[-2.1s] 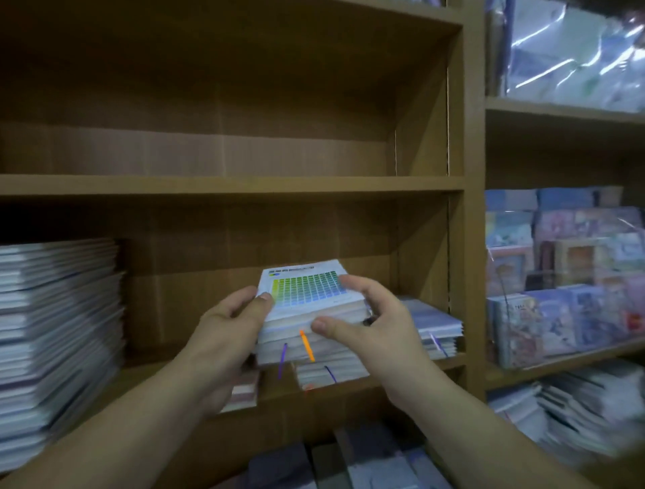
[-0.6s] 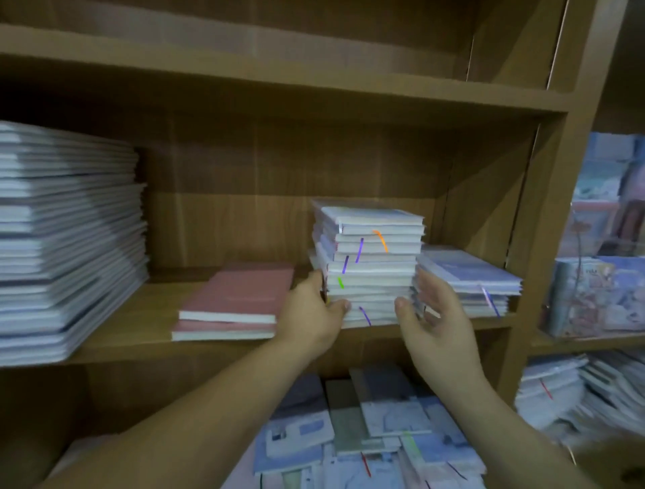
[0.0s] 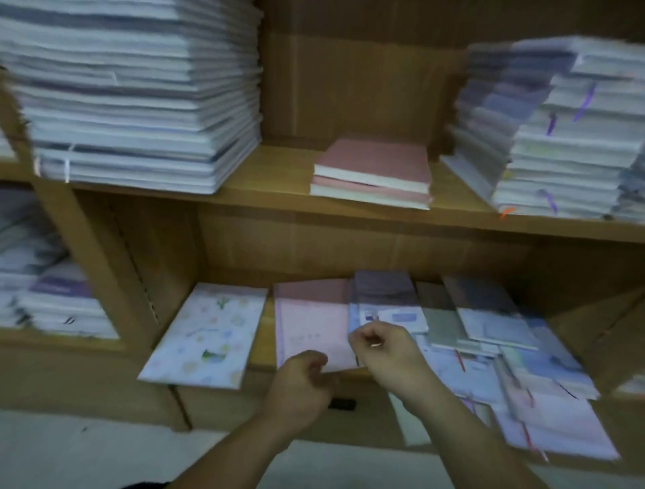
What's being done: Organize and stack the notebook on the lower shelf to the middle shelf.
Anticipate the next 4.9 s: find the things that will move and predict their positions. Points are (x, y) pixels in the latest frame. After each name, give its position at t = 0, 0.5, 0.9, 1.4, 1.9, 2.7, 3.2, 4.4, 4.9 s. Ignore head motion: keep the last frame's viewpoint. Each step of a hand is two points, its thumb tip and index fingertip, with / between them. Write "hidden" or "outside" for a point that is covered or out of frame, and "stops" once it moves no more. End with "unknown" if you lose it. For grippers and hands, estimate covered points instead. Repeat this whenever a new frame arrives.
large pink notebook: (314, 321) (308, 317) (299, 308) (287, 347) (211, 332) (213, 324) stops
blue notebooks with misty landscape cover: (388, 300) (388, 300) (388, 300) (388, 300) (388, 300) (388, 300) (374, 310) (340, 316) (346, 316)
left hand: (328, 374)/(329, 360) (304, 335)/(298, 337) (274, 316)/(272, 312) (233, 363)/(244, 348) (146, 346)/(148, 354) (246, 366)/(253, 365) (353, 310)/(343, 315) (310, 328)/(306, 314) unknown
right hand: (353, 337)/(353, 350) (323, 351)/(330, 339) (336, 326)/(341, 318) (322, 355)/(329, 322) (235, 337)/(244, 318) (265, 365)/(272, 354) (423, 334)/(421, 318) (355, 329)/(360, 304) (388, 387)/(390, 362)

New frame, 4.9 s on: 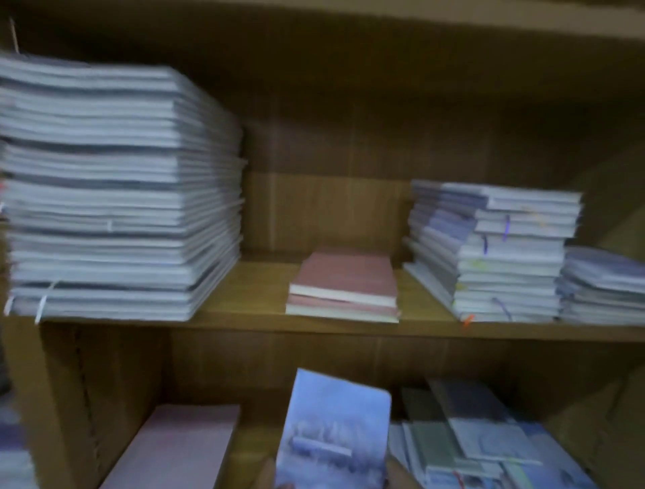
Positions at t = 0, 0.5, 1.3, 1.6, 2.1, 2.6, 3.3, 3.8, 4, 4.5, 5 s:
blue notebooks with misty landscape cover: (333, 439) (447, 368) (630, 259) (606, 259) (621, 256) stops
pale green notebook with space drawings: outside outside outside outside outside outside outside (336, 433) (316, 421) (266, 469) (266, 469)
right hand: outside (544, 377)/(558, 317) outside outside outside/(643, 285) (487, 487)/outside outside/(430, 478) (427, 488)/(428, 487) outside outside outside

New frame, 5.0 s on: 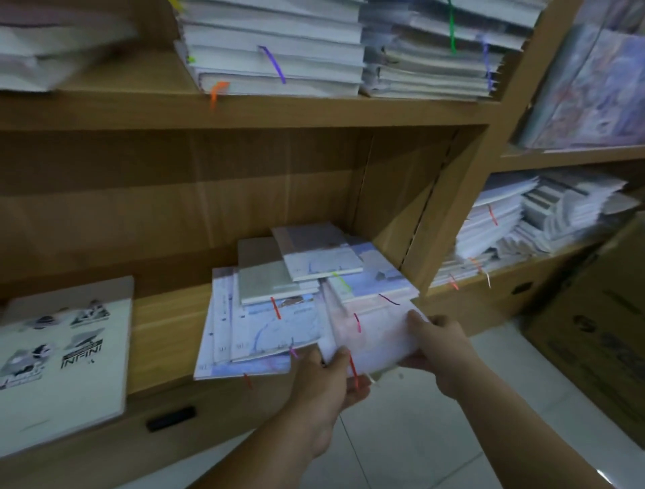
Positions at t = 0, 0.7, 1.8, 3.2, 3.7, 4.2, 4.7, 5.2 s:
pale green notebook with space drawings: (61, 363) (61, 363) (3, 333) hidden hidden hidden hidden hidden
large lavender striped notebook: (378, 348) (339, 348) (47, 352) (32, 383) outside outside outside outside
left hand: (346, 350)/(349, 349) (292, 346)/(307, 342) outside outside outside outside outside outside
right hand: (411, 314)/(412, 328) (374, 334)/(365, 331) (110, 330)/(102, 310) (18, 403)/(89, 359) outside outside outside outside

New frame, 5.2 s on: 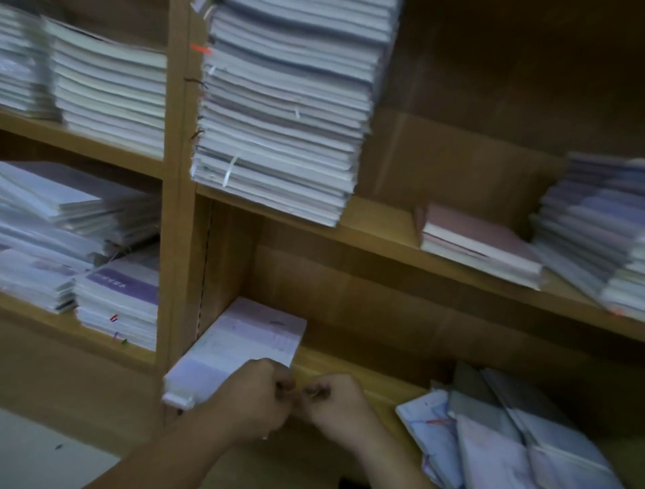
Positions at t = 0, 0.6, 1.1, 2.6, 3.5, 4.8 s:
small pink patterned notebook: (494, 454) (494, 454) (511, 462) (388, 407) (387, 454) (387, 454)
blue notebook with snowy house cover: (551, 420) (551, 420) (551, 420) (434, 383) (381, 388) hidden
gray-green notebook: (476, 395) (476, 395) (476, 395) (476, 395) (476, 395) (383, 386)
left hand: (292, 394)/(294, 400) (458, 457)/(445, 449) (488, 445)/(489, 456) (370, 437)/(365, 410) (373, 425)/(368, 391) (355, 392)/(349, 405)
right hand: (290, 396)/(298, 404) (510, 466)/(511, 460) outside/(549, 484) (428, 409)/(433, 403) (397, 428)/(400, 412) (375, 429)/(377, 416)

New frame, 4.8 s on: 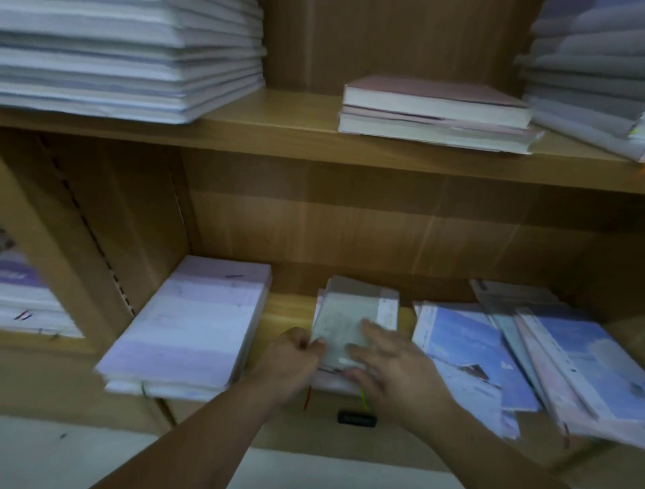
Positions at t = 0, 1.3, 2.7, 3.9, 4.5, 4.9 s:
small pink patterned notebook: (331, 381) (343, 360) (348, 381) hidden hidden hidden
blue notebook with snowy house cover: hidden (333, 345) (344, 375) hidden hidden hidden
gray-green notebook: (355, 321) (320, 308) (339, 326) (325, 335) stops
bundle of blue snow-scene notebooks: (469, 358) (469, 358) (469, 358) (447, 350) (469, 367) (550, 411)
left hand: (323, 334)/(320, 348) (303, 323)/(303, 299) (308, 331)/(307, 327) (432, 339)/(418, 343) (458, 371)/(429, 348) (593, 418)/(545, 349)
right hand: (352, 367)/(355, 351) (386, 354)/(395, 328) (364, 330)/(362, 334) (492, 399)/(493, 403) (498, 373)/(501, 347) outside/(626, 422)

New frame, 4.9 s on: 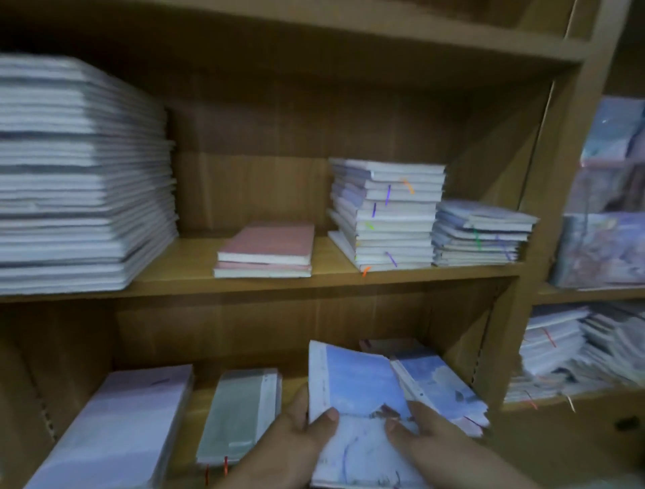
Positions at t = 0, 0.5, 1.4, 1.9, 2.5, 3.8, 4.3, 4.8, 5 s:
bundle of blue snow-scene notebooks: (361, 413) (328, 298) (507, 200) (478, 208) (476, 199) (476, 199) hidden hidden hidden
blue cloud notebook and pink notebook pair: (441, 388) (441, 388) (441, 388) (441, 388) (441, 388) (389, 403) (326, 425) (330, 409) (283, 388)
white poetry notebook with pale blue spine: hidden hidden hidden hidden hidden (331, 386) (281, 413) (255, 411) (205, 409)
left hand: (343, 401)/(337, 374) (272, 282)/(282, 266) (487, 183)/(488, 184) (484, 210)/(468, 212) (411, 381)/(419, 378) (344, 442)/(343, 434) (291, 445)/(284, 442) (223, 418)/(226, 414) (163, 423)/(168, 417)
right hand: (383, 410)/(383, 404) (356, 289)/(350, 267) (548, 222)/(554, 182) (519, 207)/(517, 200) (466, 358)/(471, 371) (417, 416)/(413, 415) (334, 450)/(335, 441) (337, 417)/(337, 399) (296, 410)/(297, 375)

